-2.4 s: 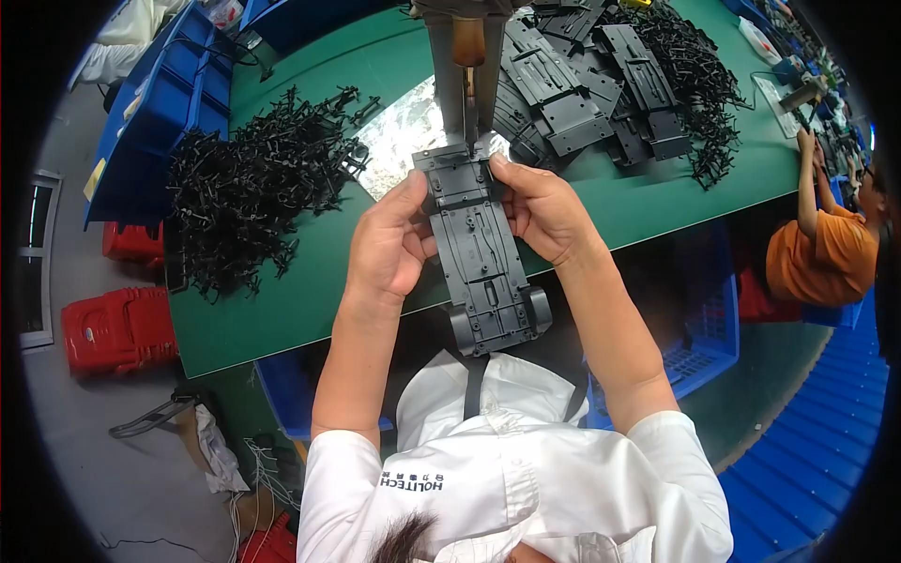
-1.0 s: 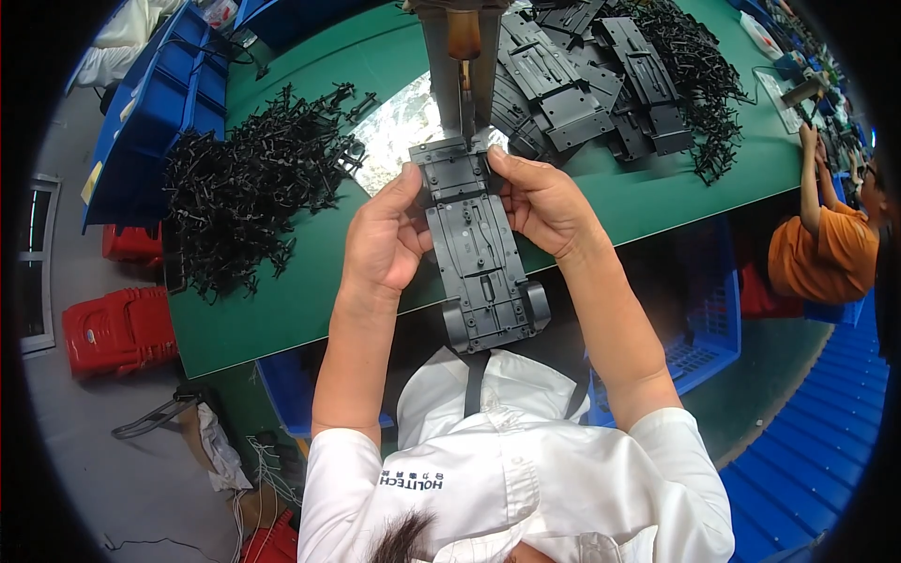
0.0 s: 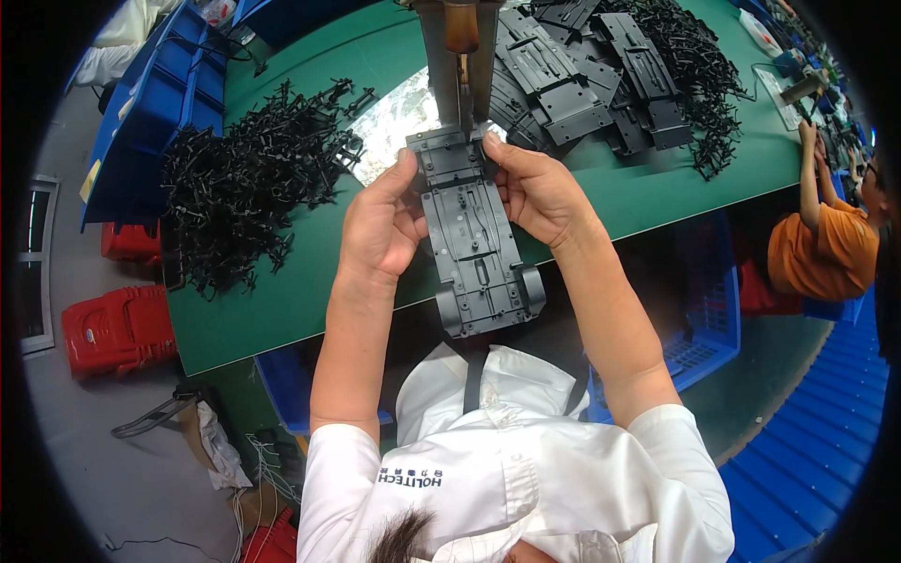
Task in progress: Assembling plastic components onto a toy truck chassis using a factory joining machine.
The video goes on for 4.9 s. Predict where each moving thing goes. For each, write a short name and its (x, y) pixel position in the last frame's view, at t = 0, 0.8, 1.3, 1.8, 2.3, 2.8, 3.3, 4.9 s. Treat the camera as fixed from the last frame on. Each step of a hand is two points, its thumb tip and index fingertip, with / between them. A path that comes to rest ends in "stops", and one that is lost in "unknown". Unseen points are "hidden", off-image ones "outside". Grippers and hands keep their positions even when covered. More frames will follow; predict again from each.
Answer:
black plastic toy truck chassis: (469, 231) (470, 309) (462, 340) (455, 339) (469, 339) (471, 339) (484, 309) (490, 236)
left hand: (405, 151)/(434, 153) (409, 244)/(441, 235) (397, 280)/(425, 265) (395, 288)/(425, 272) (404, 288)/(429, 262) (405, 289)/(430, 264) (418, 245)/(447, 238) (413, 167)/(439, 167)
right hand: (493, 136)/(476, 155) (508, 219)/(473, 230) (490, 253)/(456, 244) (489, 264)/(450, 252) (497, 254)/(463, 266) (501, 262)/(464, 266) (504, 217)/(480, 236) (494, 141)/(470, 158)

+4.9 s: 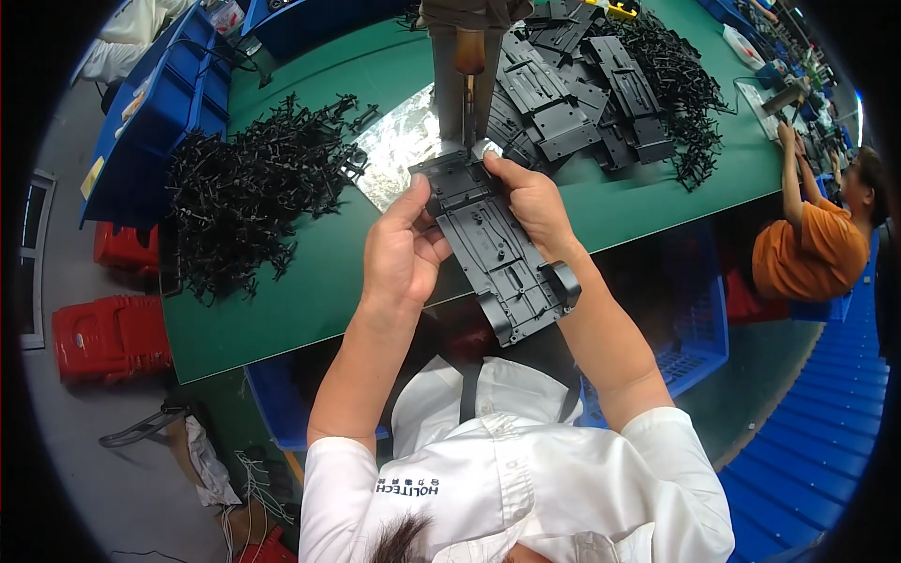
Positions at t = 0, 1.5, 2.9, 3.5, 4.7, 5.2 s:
black plastic toy truck chassis: (487, 245) (492, 242) (494, 244) (468, 309) (469, 333) (470, 332)
left hand: (417, 179)/(440, 180) (423, 173)/(448, 176) (428, 175)/(451, 176) (402, 256)/(433, 248) (401, 285)/(429, 266) (403, 286)/(429, 266)
right hand: (491, 156)/(468, 172) (499, 153)/(473, 168) (501, 156)/(477, 171) (488, 225)/(461, 239) (492, 250)/(456, 255) (491, 249)/(460, 263)

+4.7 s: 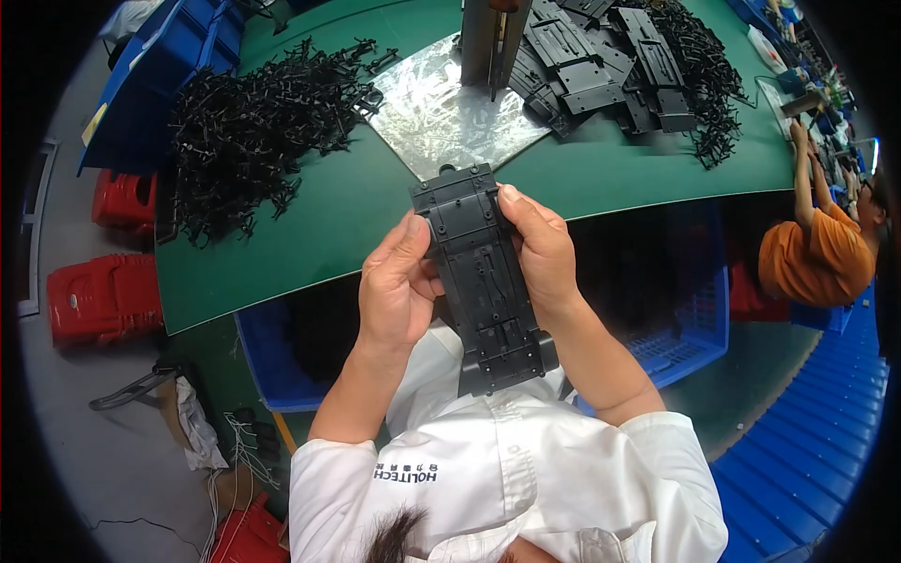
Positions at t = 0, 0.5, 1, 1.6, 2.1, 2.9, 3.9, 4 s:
black plastic toy truck chassis: (480, 279) (481, 277) (479, 280) (452, 249) (479, 233) (519, 223) stops
left hand: (411, 221)/(442, 205) (412, 222)/(441, 205) (411, 225)/(438, 204) (377, 216)/(400, 195) (372, 223)/(414, 195) (463, 254)/(479, 222) (471, 246)/(478, 218) (471, 244)/(478, 216)
right hand: (511, 191)/(472, 194) (510, 190)/(476, 202) (506, 192)/(475, 207) (526, 222)/(493, 206) (572, 230)/(549, 210) (606, 222)/(556, 205) (545, 235)/(528, 212) (545, 234)/(528, 211)

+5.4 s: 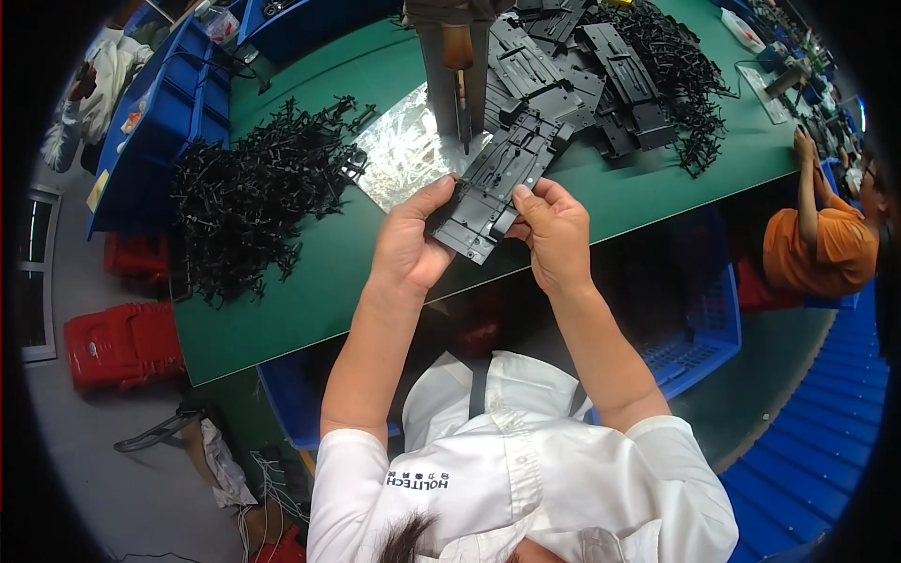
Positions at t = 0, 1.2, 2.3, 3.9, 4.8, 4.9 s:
black plastic toy truck chassis: (503, 177) (503, 158) (498, 157) stops
left hand: (446, 180)/(459, 175) (442, 153)/(459, 151) (438, 147)/(456, 148) stops
right hand: (522, 187)/(514, 186) (517, 165)/(512, 163) (517, 162)/(512, 162) (516, 158)/(511, 158) stops

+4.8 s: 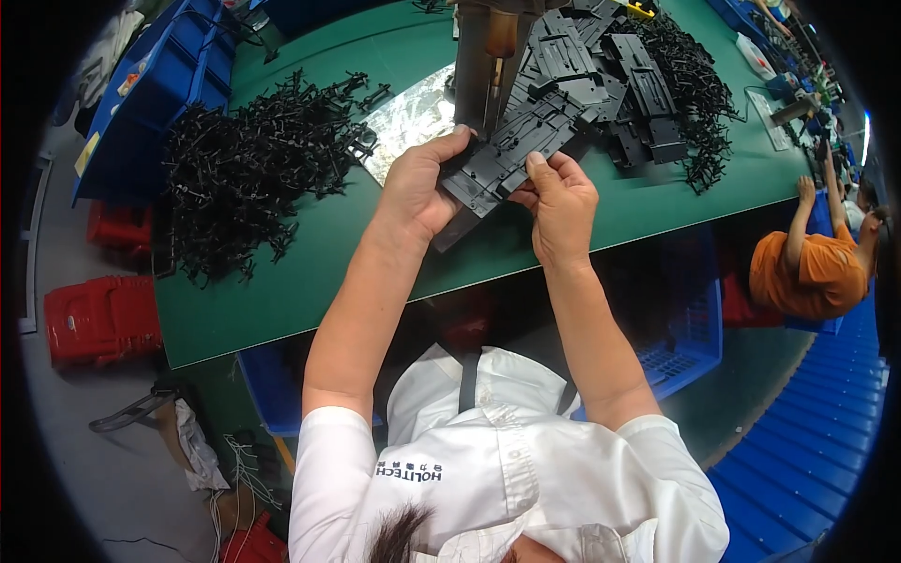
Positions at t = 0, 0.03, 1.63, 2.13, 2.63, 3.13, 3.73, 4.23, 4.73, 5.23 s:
black plastic toy truck chassis: (517, 146) (518, 146) (505, 147) (503, 150) (503, 149) (503, 147) (503, 145) (498, 143) stops
right hand: (536, 153)/(530, 154) (536, 153)/(529, 153) (511, 157)/(508, 161) (510, 159)/(508, 163) (512, 159)/(509, 165) (513, 158)/(510, 162) (512, 155)/(511, 161) (509, 151)/(508, 157) stops

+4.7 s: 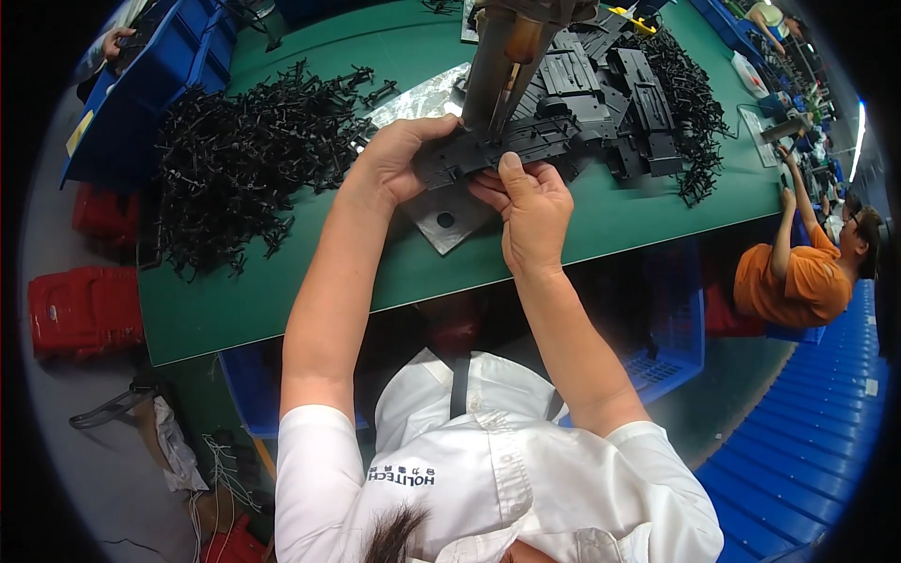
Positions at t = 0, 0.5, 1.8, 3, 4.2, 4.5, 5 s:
black plastic toy truck chassis: (501, 145) (500, 143) (538, 273) (441, 230) (450, 157) stops
right hand: (510, 154)/(508, 160) (510, 155)/(509, 161) (565, 285)/(557, 270) (530, 230)/(502, 232) (524, 153)/(508, 155) (523, 147)/(508, 150) (525, 144)/(508, 146)

